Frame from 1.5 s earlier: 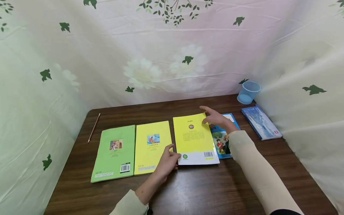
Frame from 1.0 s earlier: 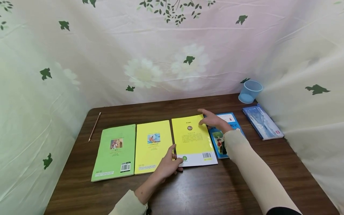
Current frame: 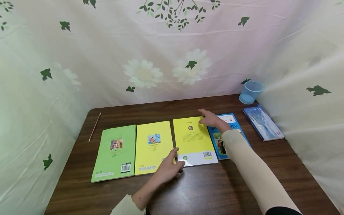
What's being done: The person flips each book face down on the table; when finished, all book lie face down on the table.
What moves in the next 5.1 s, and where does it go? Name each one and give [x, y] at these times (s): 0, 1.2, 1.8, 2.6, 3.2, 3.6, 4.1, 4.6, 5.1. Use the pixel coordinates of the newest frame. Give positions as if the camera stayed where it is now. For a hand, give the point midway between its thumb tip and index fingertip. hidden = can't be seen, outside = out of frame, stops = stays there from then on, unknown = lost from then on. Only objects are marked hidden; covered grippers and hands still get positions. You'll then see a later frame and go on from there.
left hand: [185, 157] [193, 168] [195, 171] [215, 160] [220, 155] [223, 155] [229, 155] [229, 154] [226, 153]
right hand: [202, 115] [202, 119] [203, 120] [227, 116] [231, 116] stops

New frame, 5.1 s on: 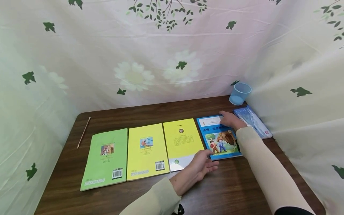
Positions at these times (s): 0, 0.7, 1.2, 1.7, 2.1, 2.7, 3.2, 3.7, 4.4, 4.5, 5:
blue illustrated book: [218, 137] [215, 135] [215, 134] [218, 135] [220, 136] [220, 137] [220, 138] [225, 135] [221, 122] [221, 123] [221, 125]
left hand: [215, 153] [207, 151] [211, 149] [214, 147] [219, 151] [221, 150] [222, 149] [216, 144] [213, 144] stops
right hand: [224, 118] [222, 118] [222, 118] [223, 117] [211, 114] [201, 119] [201, 115] [209, 107] [223, 96] [225, 95] [227, 99]

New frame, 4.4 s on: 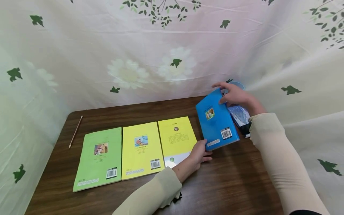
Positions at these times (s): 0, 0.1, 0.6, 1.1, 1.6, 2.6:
blue illustrated book: [217, 119] [217, 120] [217, 122] [215, 129] [214, 134] [214, 135]
left hand: [210, 141] [211, 139] [209, 142] [209, 145] [209, 146] [215, 153]
right hand: [219, 93] [220, 93] [222, 96] [221, 106] [219, 113] [220, 116]

